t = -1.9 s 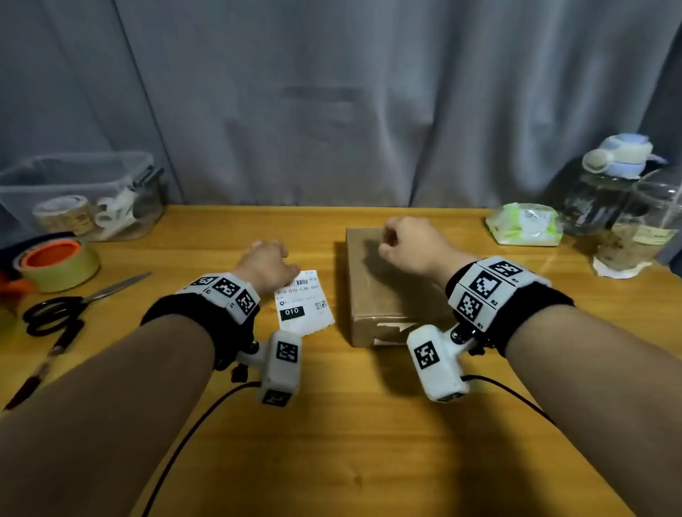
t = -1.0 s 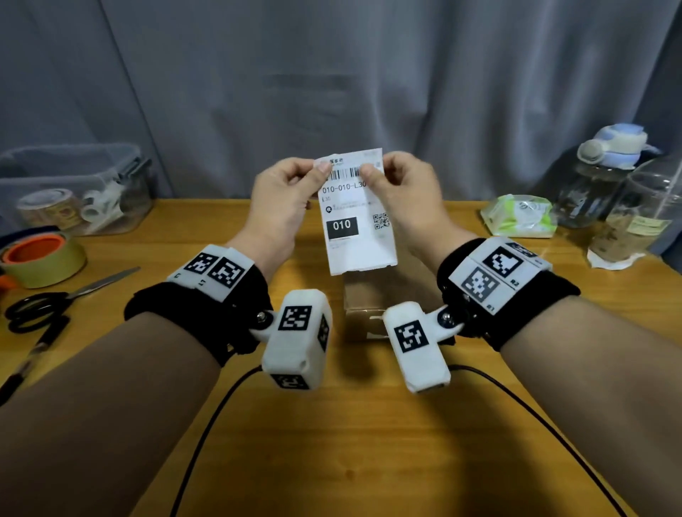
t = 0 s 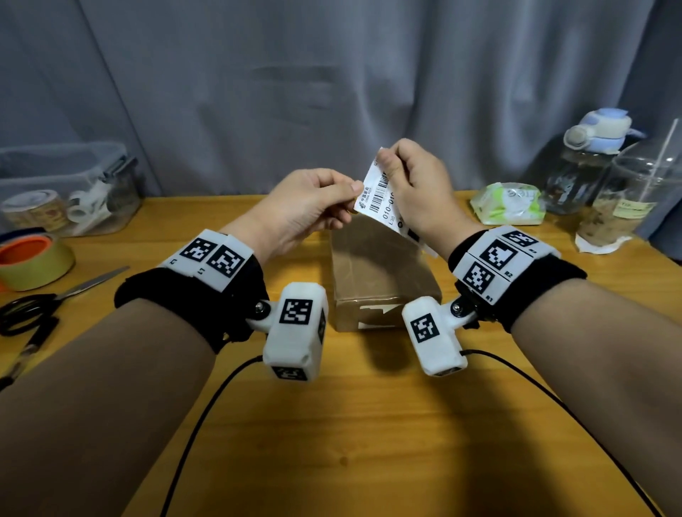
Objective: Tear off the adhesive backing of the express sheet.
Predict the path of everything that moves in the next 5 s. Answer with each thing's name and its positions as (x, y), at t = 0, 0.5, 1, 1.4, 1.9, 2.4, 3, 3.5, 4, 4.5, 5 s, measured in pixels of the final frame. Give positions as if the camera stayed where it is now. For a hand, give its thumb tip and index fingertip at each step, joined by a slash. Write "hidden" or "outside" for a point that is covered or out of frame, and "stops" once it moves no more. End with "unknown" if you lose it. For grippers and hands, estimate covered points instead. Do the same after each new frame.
white printed express sheet: (382, 199) (362, 202) (361, 216) (359, 221) (357, 217) (360, 181) (359, 183) (355, 195) (355, 183) (352, 183) (370, 207)
left hand: (363, 187)/(364, 193) (340, 172)/(346, 174) (356, 176)/(366, 176) (358, 165)/(364, 176) (351, 172)/(360, 178) (355, 172)/(361, 183) (359, 186)/(359, 188) (353, 182)/(358, 193) (367, 194)/(366, 197) (362, 200)/(366, 204) (362, 199)/(365, 205)
right hand: (379, 149)/(385, 172) (347, 173)/(347, 178) (367, 178)/(353, 169) (363, 176)/(349, 167) (354, 194)/(344, 167) (365, 183)/(359, 176) (372, 187)/(366, 184) (370, 183)/(362, 187) (362, 197)/(362, 191) (366, 201)/(360, 190) (366, 203)/(362, 192)

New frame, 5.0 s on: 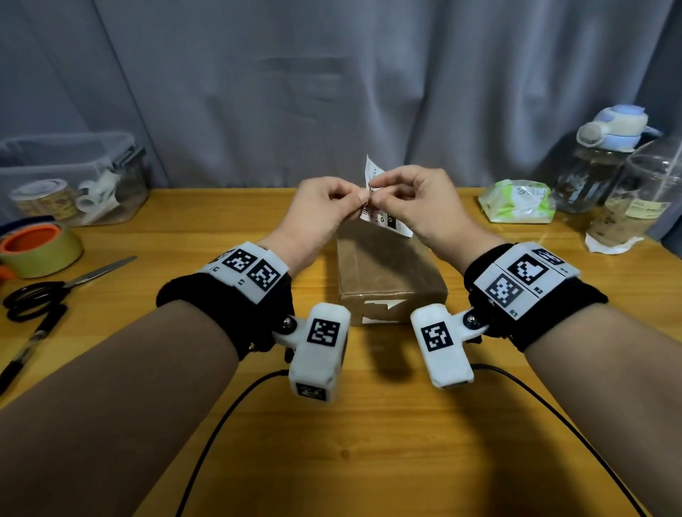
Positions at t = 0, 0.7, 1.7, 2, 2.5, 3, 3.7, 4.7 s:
white printed express sheet: (377, 200) (374, 182) (361, 183) (363, 180) (366, 187) (366, 189) (351, 176) (386, 162)
right hand: (373, 196)/(369, 186) (365, 200)/(365, 201) (369, 201)/(366, 197) (377, 199)/(371, 202) (375, 208)/(374, 214) (375, 202)/(375, 207) (366, 202)/(363, 188) (370, 194)/(369, 198)

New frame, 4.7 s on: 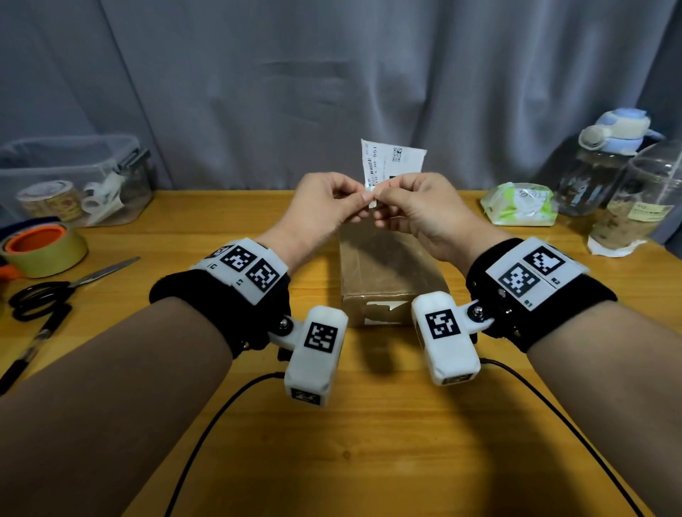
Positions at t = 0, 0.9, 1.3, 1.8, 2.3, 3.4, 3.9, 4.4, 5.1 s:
white printed express sheet: (389, 164) (362, 169) (371, 171) (373, 183) (372, 184) (369, 194) (368, 192) (368, 178) (370, 215)

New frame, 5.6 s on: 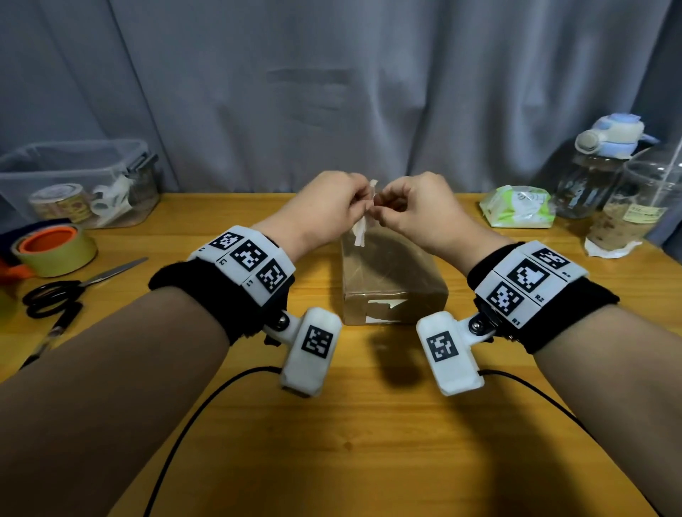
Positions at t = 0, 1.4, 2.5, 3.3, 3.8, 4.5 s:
white printed express sheet: (363, 219) (374, 224) (387, 185) (382, 227) (379, 202) (378, 221)
white backing paper: hidden hidden (363, 183) (363, 233) (358, 200) (358, 215)
left hand: (371, 194)/(367, 198) (368, 205)/(360, 210) (353, 185)/(363, 193) (376, 195)/(370, 201) (362, 191)/(356, 202) (361, 190)/(359, 196)
right hand: (368, 206)/(368, 205) (377, 210)/(381, 214) (397, 177)/(400, 183) (365, 186)/(365, 199) (385, 179)/(381, 197) (379, 197)/(370, 197)

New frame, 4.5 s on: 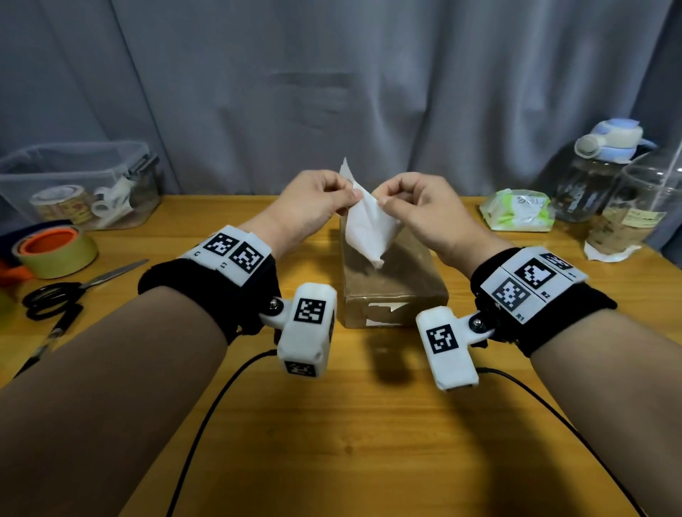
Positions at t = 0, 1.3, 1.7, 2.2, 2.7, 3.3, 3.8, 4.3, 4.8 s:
white printed express sheet: (378, 224) (380, 232) (383, 229) (386, 209) (390, 216) (383, 205) (384, 192) (400, 176) (402, 175)
white backing paper: (359, 219) (361, 235) (365, 236) (368, 210) (373, 214) (361, 207) (357, 185) (343, 183) (328, 182)
left hand: (362, 193)/(360, 200) (371, 178)/(363, 183) (380, 186)/(378, 192) (360, 177)/(360, 185) (372, 173)/(369, 181) (361, 174)/(360, 185) (352, 166)/(354, 178) (310, 171)/(319, 176) (283, 175)/(288, 184)
right hand: (380, 200)/(371, 201) (373, 190)/(361, 182) (377, 182)/(378, 188) (389, 172)/(384, 171) (377, 170)/(374, 179) (376, 174)/(364, 185) (383, 166)/(384, 175) (423, 167)/(425, 165) (433, 161)/(434, 166)

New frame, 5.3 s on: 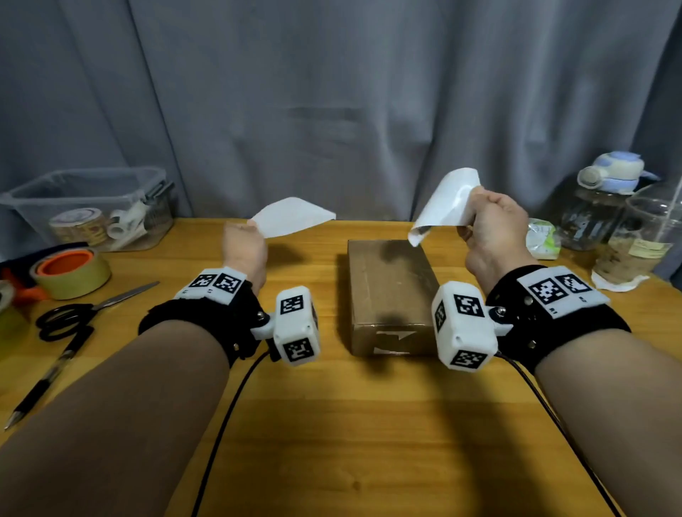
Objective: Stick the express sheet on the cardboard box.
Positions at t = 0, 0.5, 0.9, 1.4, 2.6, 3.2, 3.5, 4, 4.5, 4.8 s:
white printed express sheet: (445, 203) (403, 220) (391, 229) (388, 260) (390, 269) (397, 275) (393, 275) (405, 272) (399, 279) (399, 279)
white backing paper: (291, 216) (271, 268) (261, 272) (248, 278) stops
left hand: (251, 221)/(258, 229) (276, 281)/(261, 287) (388, 227)/(381, 230) (380, 246)/(377, 248) (377, 259)/(370, 265) (380, 283)/(348, 254) (399, 277)/(355, 243) (399, 289)/(397, 280) (396, 310)/(389, 293) (400, 313)/(393, 292)
right hand: (466, 199)/(471, 196) (411, 198)/(407, 212) (396, 244)/(401, 248) (399, 280)/(390, 279) (394, 288)/(390, 293) (419, 278)/(411, 287) (402, 283)/(398, 279) (409, 296)/(394, 301) (427, 296)/(418, 286) (415, 300)/(409, 289)

